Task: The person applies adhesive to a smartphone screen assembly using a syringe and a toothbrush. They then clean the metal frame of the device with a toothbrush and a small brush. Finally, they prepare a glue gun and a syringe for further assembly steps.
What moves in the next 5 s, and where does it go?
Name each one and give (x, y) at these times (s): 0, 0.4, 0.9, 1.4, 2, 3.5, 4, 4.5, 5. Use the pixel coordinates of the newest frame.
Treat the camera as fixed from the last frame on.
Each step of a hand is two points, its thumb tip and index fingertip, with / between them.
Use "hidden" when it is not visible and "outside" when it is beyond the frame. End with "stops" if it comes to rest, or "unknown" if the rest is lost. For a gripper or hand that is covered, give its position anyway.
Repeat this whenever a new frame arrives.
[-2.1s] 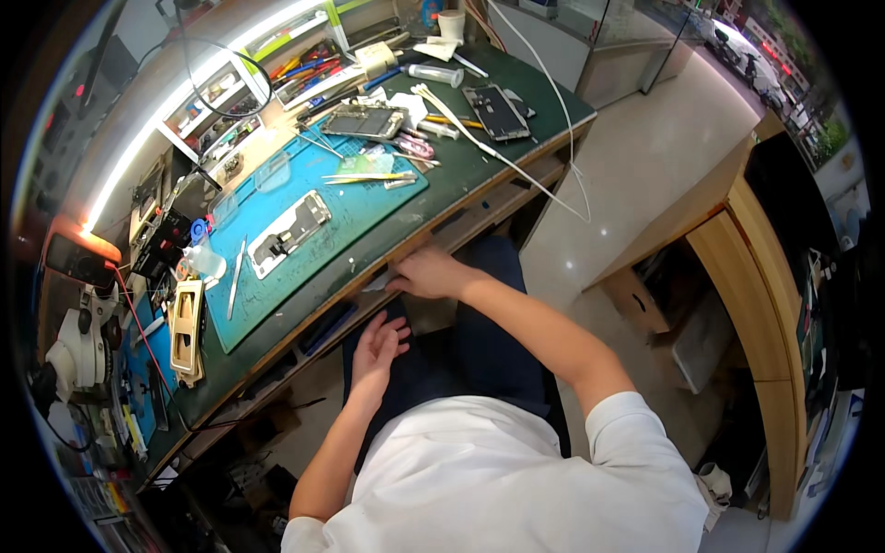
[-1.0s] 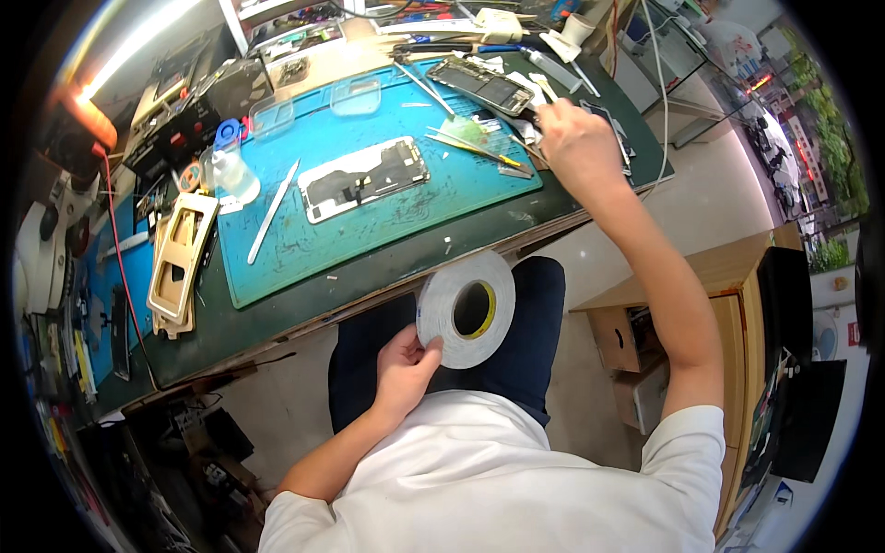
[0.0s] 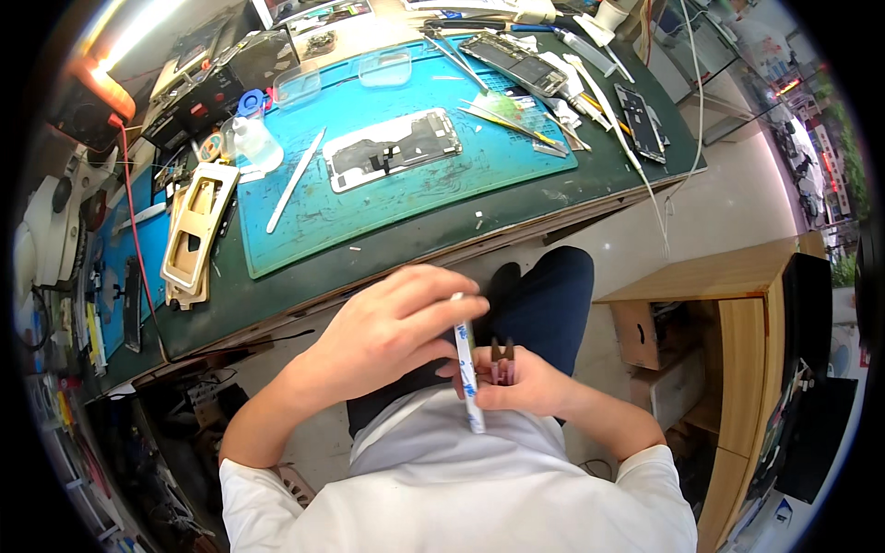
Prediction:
roll of white double-sided tape: (467, 366) (424, 350) (408, 347) (402, 343) (392, 348) (379, 365) (378, 366) (378, 365) (368, 358)
pink-handled snips: (503, 365) (438, 358) (412, 356) (405, 356) (398, 361) (384, 347) (384, 345) (384, 345) (388, 377)
left hand: (455, 345)/(479, 306) (381, 368)/(393, 328) (355, 360)/(388, 325) (361, 357)/(396, 321) (360, 353)/(388, 317) (359, 354)/(388, 295) unknown
right hand: (468, 398)/(444, 366) (402, 386)/(397, 372) (378, 381)/(391, 376) (376, 378)/(380, 365) (383, 383)/(376, 373) (400, 364)/(404, 337) (394, 362)/(401, 338) (392, 361)/(402, 338) (370, 408)/(382, 367)

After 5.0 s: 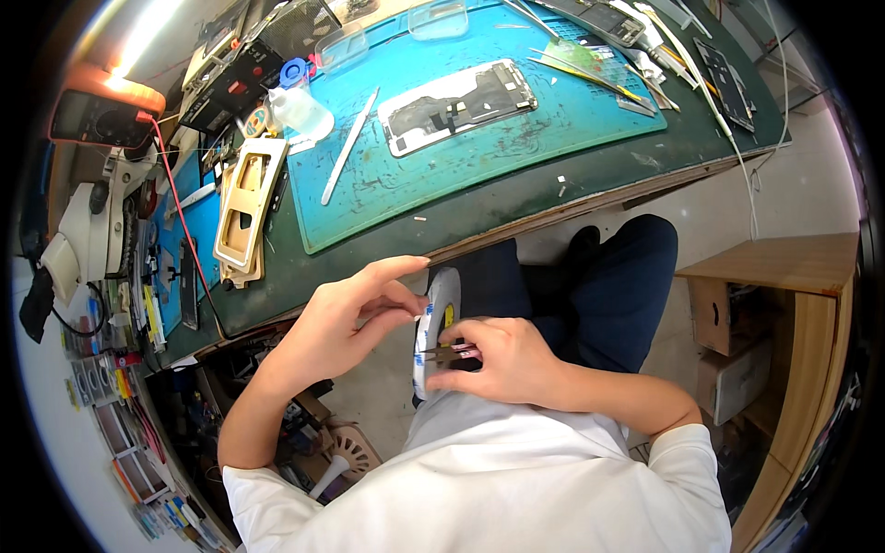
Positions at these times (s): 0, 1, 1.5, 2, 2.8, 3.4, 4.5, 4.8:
roll of white double-sided tape: (436, 332) (487, 327) (565, 215) hidden hidden hidden hidden hidden
pink-handled snips: (455, 354) (562, 301) (616, 262) (676, 213) (684, 78) stops
small white piece of tape: (416, 318) hidden hidden hidden (508, 162) (511, 160) (541, 128) (537, 108)
metal scalpel with yellow band: (603, 83) (603, 83) (603, 83) (603, 83) (626, 172) (605, 196) (634, 127) (598, 64)
left hand: (399, 317)/(422, 258) (395, 387)/(403, 287) (480, 330)/(461, 265) (457, 204)/(447, 185) (495, 175)/(491, 161) (491, 183)/(493, 161) (500, 175)/(490, 147) (502, 167)/(503, 111)
right hand: (434, 385)/(450, 342) (533, 304)/(534, 289) (613, 193)/(607, 203) (654, 209)/(657, 184) (595, 180)/(578, 143) (555, 194)/(544, 170) (602, 111)/(578, 126) (568, 57)/(558, 96)

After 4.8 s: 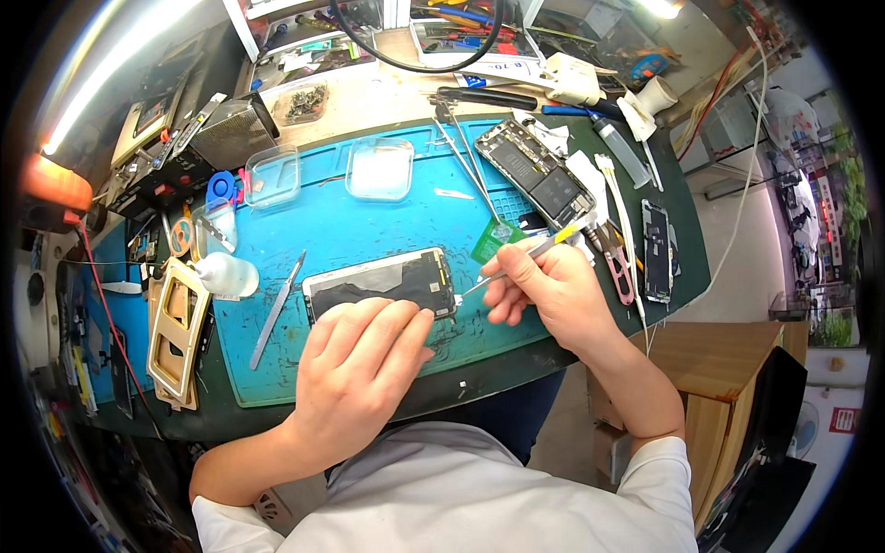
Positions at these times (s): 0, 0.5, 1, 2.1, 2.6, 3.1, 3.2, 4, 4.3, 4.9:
metal scalpel with yellow band: (532, 253) (527, 264) hidden (529, 265) (527, 265) (531, 265) (533, 265) (531, 288) (530, 292) (533, 295)
right hand: (503, 251)/(482, 279) (486, 261)/(473, 290) unknown

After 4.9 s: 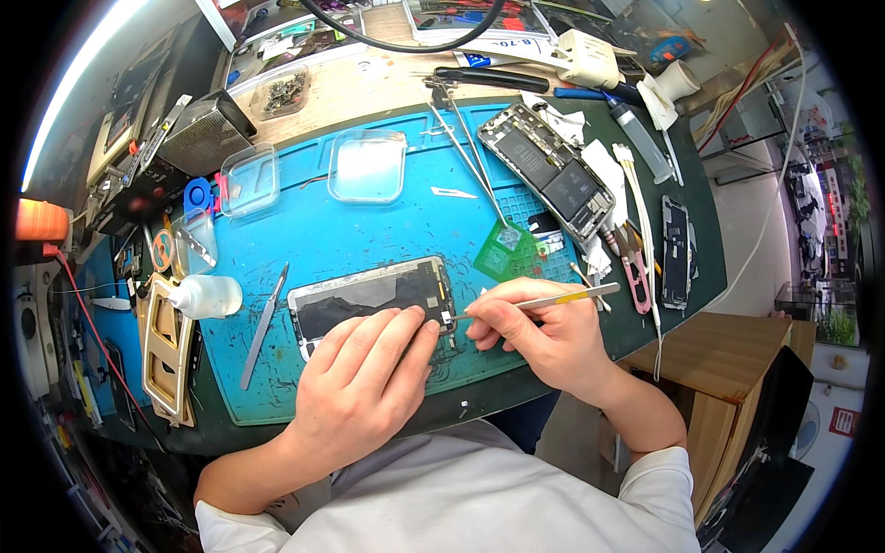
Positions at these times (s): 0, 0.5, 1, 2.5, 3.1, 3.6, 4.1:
metal scalpel with yellow band: (542, 303) (540, 305) (546, 335) (568, 288) stops
long metal tweezers: (469, 158) (469, 158) (469, 158) (580, 325) (528, 388) stops
right hand: (483, 309)/(469, 311) (484, 311)/(469, 313) (482, 338)/(481, 312) (535, 326)/(536, 299) (482, 381)/(486, 353) stops

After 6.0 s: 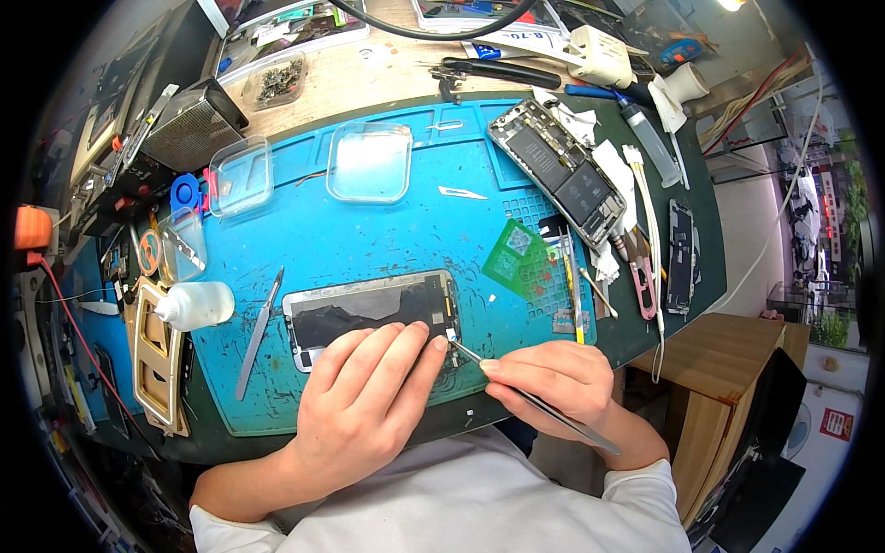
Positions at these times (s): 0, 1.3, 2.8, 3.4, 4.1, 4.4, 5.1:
long metal tweezers: (536, 398) (574, 451) (543, 349) stops
smartphone screen assembly: (371, 317) (371, 317) (383, 319) (380, 377) (350, 372) stops
right hand: (489, 387)/(489, 366) (513, 444)/(498, 426) (421, 313)/(431, 286) (416, 433)/(392, 377) (395, 439)/(369, 391) stops

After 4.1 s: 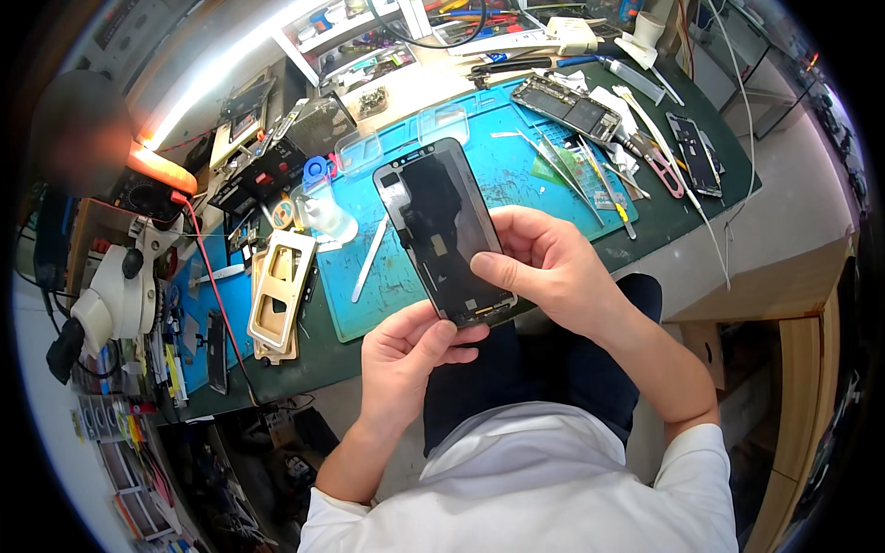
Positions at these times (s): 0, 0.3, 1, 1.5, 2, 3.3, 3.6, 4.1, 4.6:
smartphone screen assembly: (445, 232) (445, 233) (444, 235) (444, 235) (461, 232) (480, 230) (474, 230) stops
right hand: (479, 261)/(459, 239) (475, 262)/(458, 242) (474, 266)/(460, 244) (474, 270)/(461, 247) (482, 291)/(476, 236) (492, 292)/(491, 235) (487, 292)/(487, 237) (485, 296)/(485, 240) (475, 314)/(484, 245)

